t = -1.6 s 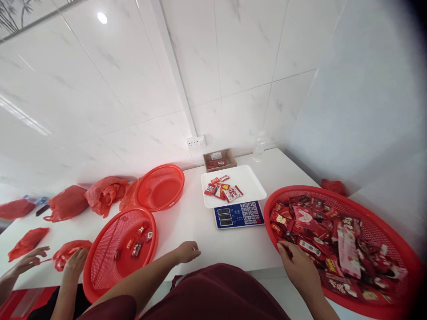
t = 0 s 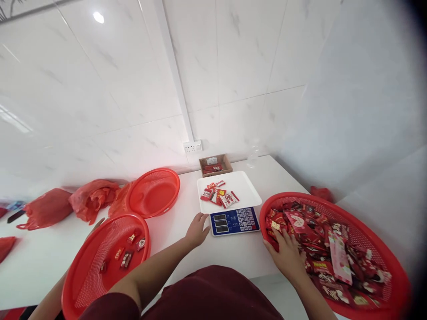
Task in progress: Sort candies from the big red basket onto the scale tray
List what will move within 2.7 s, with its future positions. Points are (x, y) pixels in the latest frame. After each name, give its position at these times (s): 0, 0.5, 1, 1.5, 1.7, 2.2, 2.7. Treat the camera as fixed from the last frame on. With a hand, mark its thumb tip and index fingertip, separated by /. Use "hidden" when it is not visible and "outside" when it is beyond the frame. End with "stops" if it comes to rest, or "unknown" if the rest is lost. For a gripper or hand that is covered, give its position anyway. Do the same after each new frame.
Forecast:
left hand: (208, 227)/(208, 215) (212, 202)/(206, 191) (227, 197)/(216, 184) (233, 196)/(224, 182) (232, 195)/(226, 185) (189, 186)/(182, 180) (179, 201)/(177, 201)

